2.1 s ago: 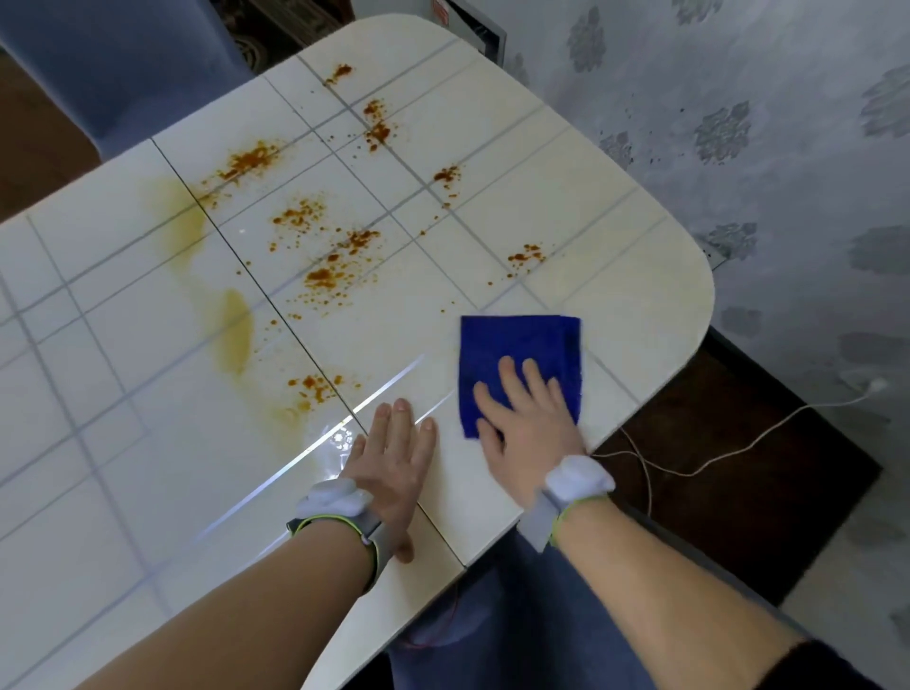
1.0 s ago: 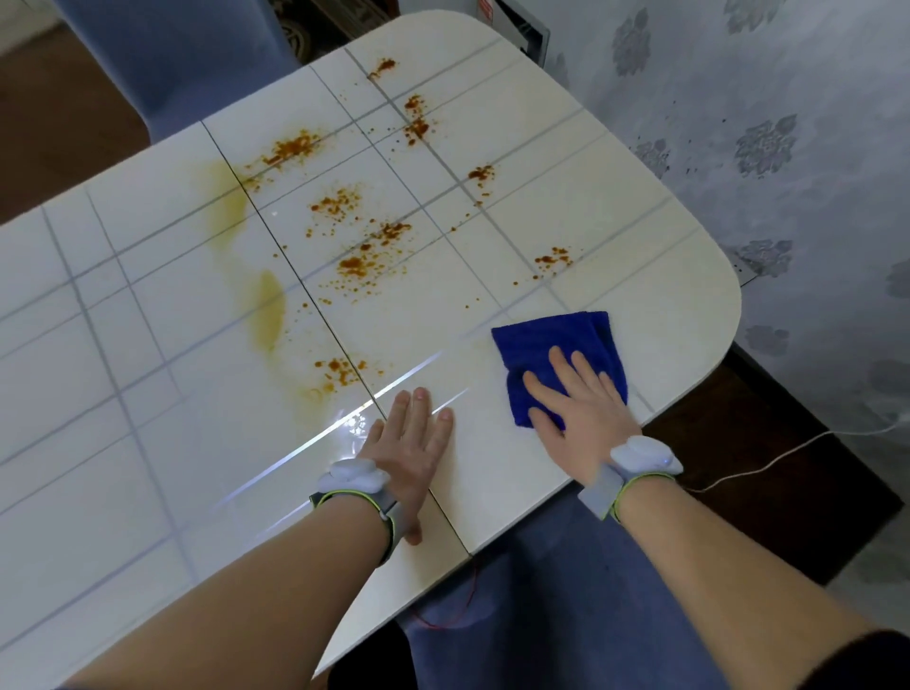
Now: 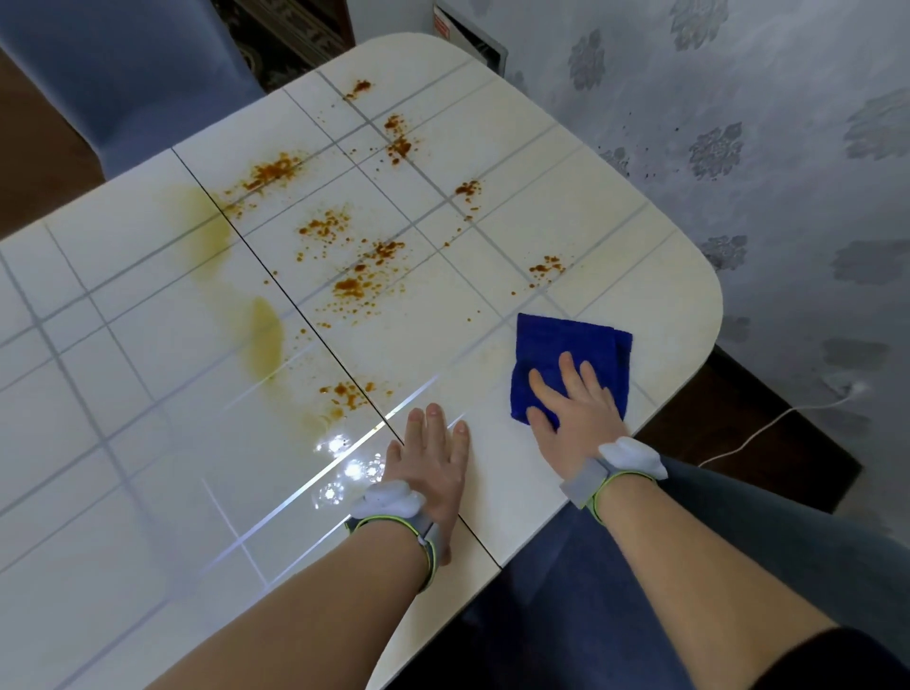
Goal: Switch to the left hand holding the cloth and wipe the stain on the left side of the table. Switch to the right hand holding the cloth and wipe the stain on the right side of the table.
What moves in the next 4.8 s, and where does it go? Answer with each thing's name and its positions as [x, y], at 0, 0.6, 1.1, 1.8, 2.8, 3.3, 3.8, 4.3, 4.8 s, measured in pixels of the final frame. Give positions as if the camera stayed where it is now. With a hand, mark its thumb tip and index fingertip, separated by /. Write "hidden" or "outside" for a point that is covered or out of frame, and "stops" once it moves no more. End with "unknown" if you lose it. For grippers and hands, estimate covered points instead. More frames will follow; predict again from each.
blue cloth: [572, 361] [621, 331] [573, 373] [502, 425] [391, 416] [290, 363] [281, 337] [350, 353] [372, 352]
left hand: [444, 547]/[457, 416] [436, 530]/[453, 412] [456, 545]/[466, 410] [470, 467]/[476, 455] [415, 467]/[417, 416] [316, 398]/[313, 351] [315, 360]/[310, 316] [369, 391]/[381, 347] [395, 394]/[402, 349]
right hand: [532, 407]/[530, 370] [572, 363]/[578, 334] [524, 426]/[524, 388] [510, 518]/[513, 463] [456, 409]/[463, 362] [426, 409]/[451, 341] [422, 407]/[446, 342] stops

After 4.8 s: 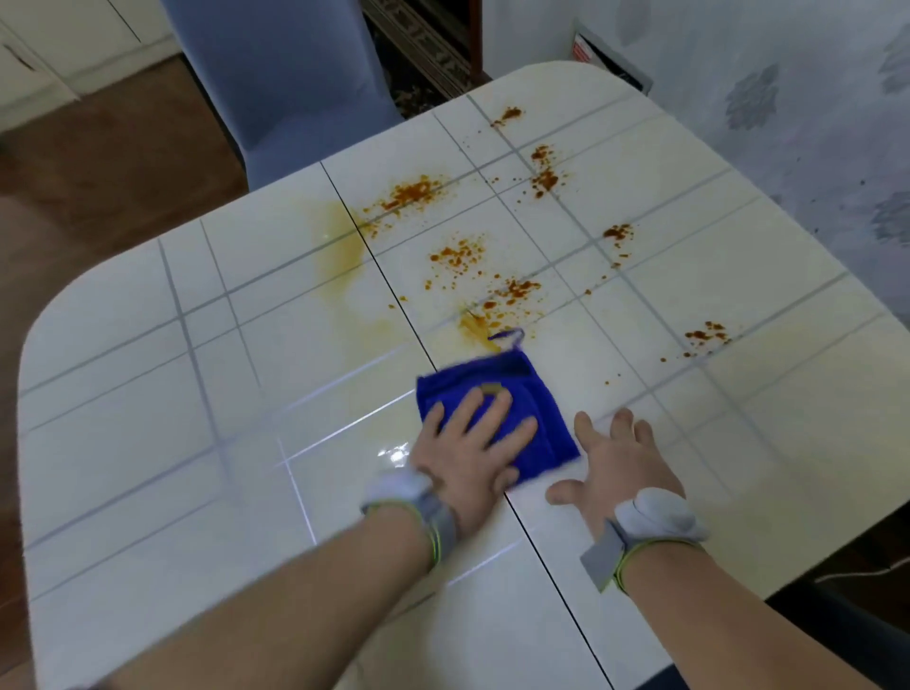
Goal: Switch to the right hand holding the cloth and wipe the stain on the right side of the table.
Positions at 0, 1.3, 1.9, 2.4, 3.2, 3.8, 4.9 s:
blue cloth: [495, 410] [655, 400] [716, 373] [784, 322] [759, 345] [788, 277] [661, 480]
left hand: [514, 463]/[529, 412] [650, 451]/[696, 412] [716, 423]/[753, 389] [780, 368]/[817, 332] [759, 392]/[795, 355] [787, 319]/[817, 288] [642, 410]/[653, 401]
right hand: [544, 482]/[576, 404] [737, 482]/[774, 399] [753, 496]/[792, 406] [755, 481]/[794, 398] [755, 487]/[790, 396] [753, 476]/[794, 392] [744, 496]/[787, 408]

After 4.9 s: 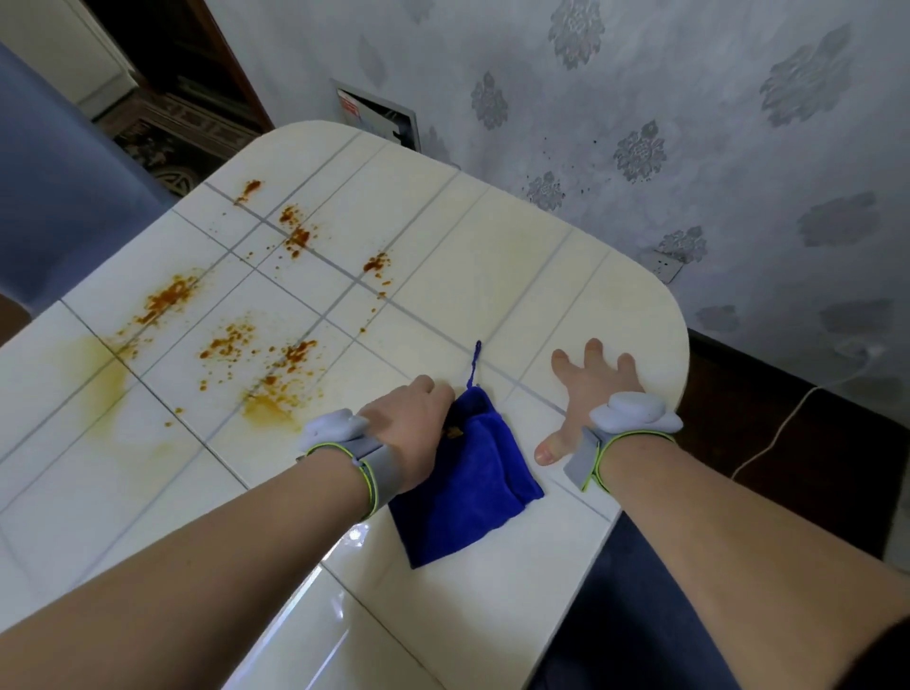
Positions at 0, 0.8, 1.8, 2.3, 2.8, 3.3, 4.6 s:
blue cloth: [469, 481] [471, 366] [514, 289] [524, 306] [524, 298] [529, 274] [477, 386]
left hand: [431, 421]/[438, 408] [460, 419]/[465, 410] [539, 320]/[539, 272] [545, 339]/[550, 291] [549, 332]/[552, 285] [555, 300]/[554, 257] [502, 432]/[505, 379]
right hand: [536, 464]/[556, 364] [538, 456]/[552, 358] [547, 424]/[551, 348] [556, 414]/[555, 353] [553, 411]/[556, 349] [556, 415]/[554, 347] [548, 411]/[550, 348]

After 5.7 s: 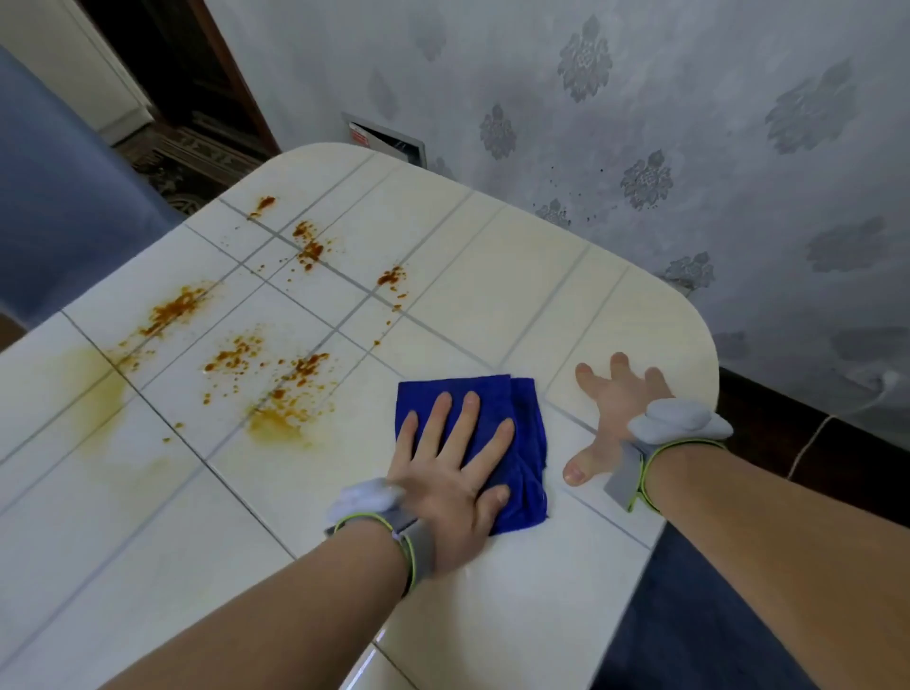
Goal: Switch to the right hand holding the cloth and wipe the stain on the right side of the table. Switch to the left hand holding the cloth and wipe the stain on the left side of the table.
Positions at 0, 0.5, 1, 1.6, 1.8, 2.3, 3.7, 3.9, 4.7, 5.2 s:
blue cloth: [473, 441] [394, 533] [355, 512] [305, 673] [250, 591] [262, 505] [283, 382] [309, 396] [350, 381] [367, 342]
left hand: [498, 487]/[500, 426] [418, 593]/[419, 516] [388, 551]/[383, 477] [246, 612]/[251, 575] [190, 557]/[190, 541] [230, 595]/[252, 562] [314, 398]/[290, 356] [321, 424]/[321, 374] [370, 407]/[361, 363] [384, 364]/[381, 319]
right hand: [564, 479]/[579, 377] [479, 480]/[463, 456] [447, 525]/[448, 490] [316, 580]/[331, 561] [285, 514]/[288, 507] [324, 489]/[325, 471] [363, 429]/[383, 366] [361, 431]/[378, 361] [408, 383]/[425, 327] [407, 390]/[419, 334]

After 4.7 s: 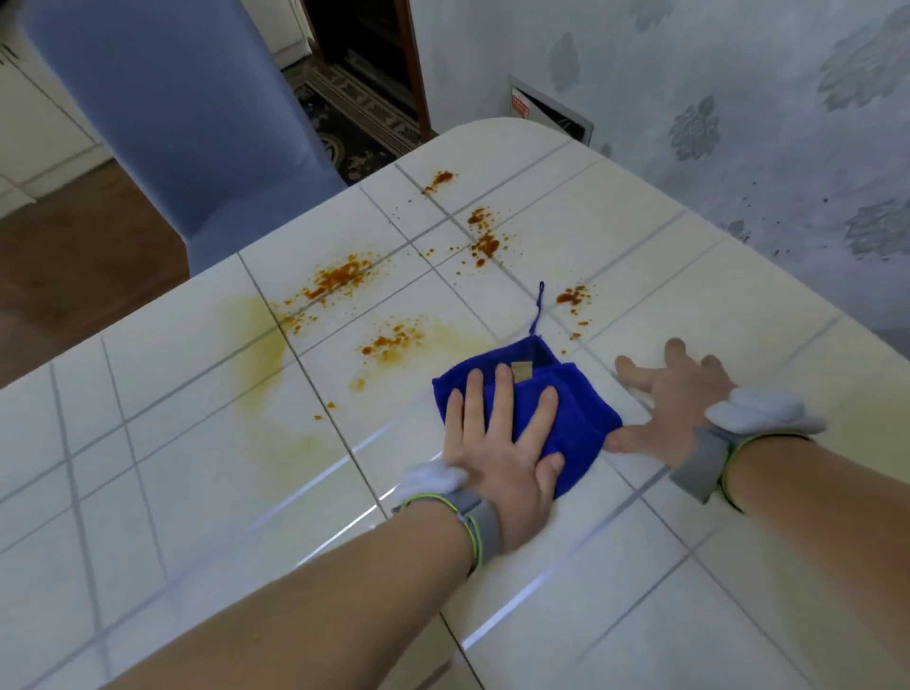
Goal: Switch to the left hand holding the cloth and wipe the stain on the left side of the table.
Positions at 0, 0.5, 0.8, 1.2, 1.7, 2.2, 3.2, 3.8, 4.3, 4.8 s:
blue cloth: [529, 410] [555, 370] [583, 333] [608, 261] [621, 227] [574, 355] [565, 384] [570, 503] [586, 331] [561, 422]
left hand: [551, 449]/[542, 391] [573, 403]/[574, 347] [608, 365]/[604, 311] [626, 288]/[621, 246] [638, 249]/[629, 212] [597, 400]/[596, 354] [581, 422]/[582, 367] [564, 477]/[540, 431] [578, 307]/[574, 297] [557, 446]/[572, 414]
right hand: [598, 434]/[620, 367] [598, 443]/[613, 374] [611, 446]/[657, 351] [602, 434]/[655, 342] [611, 430]/[654, 343] [606, 436]/[640, 372] [616, 437]/[654, 370] [648, 470]/[632, 433] [627, 488]/[629, 431] [625, 485]/[628, 424]

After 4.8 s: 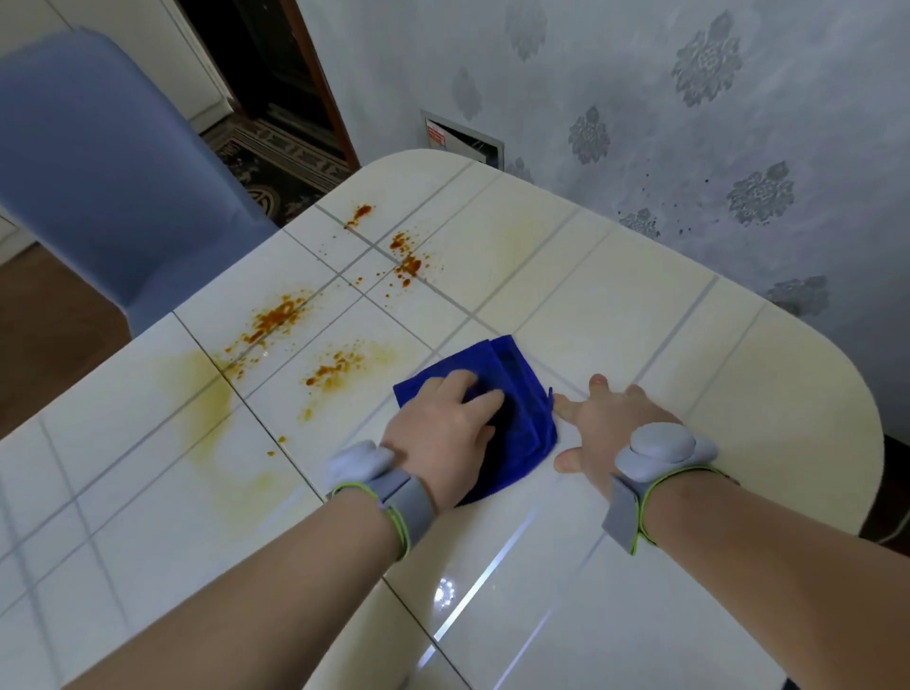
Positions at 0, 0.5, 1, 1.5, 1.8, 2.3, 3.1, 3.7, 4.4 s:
blue cloth: [486, 413] [499, 337] [535, 299] [554, 284] [558, 258] [572, 256] [541, 289] [413, 513] [402, 451]
left hand: [485, 435]/[496, 404] [529, 351]/[520, 307] [561, 319]/[558, 276] [576, 305]/[580, 267] [582, 276]/[580, 242] [595, 278]/[595, 242] [564, 310]/[567, 273] [427, 545]/[433, 492] [423, 477]/[424, 422]
right hand: [552, 458]/[550, 403] [566, 409]/[579, 324] [568, 405]/[588, 319] [599, 381]/[610, 323] [586, 375]/[597, 307] [590, 376]/[603, 309] [581, 379]/[601, 319] [506, 458]/[484, 423] [485, 456]/[492, 413]

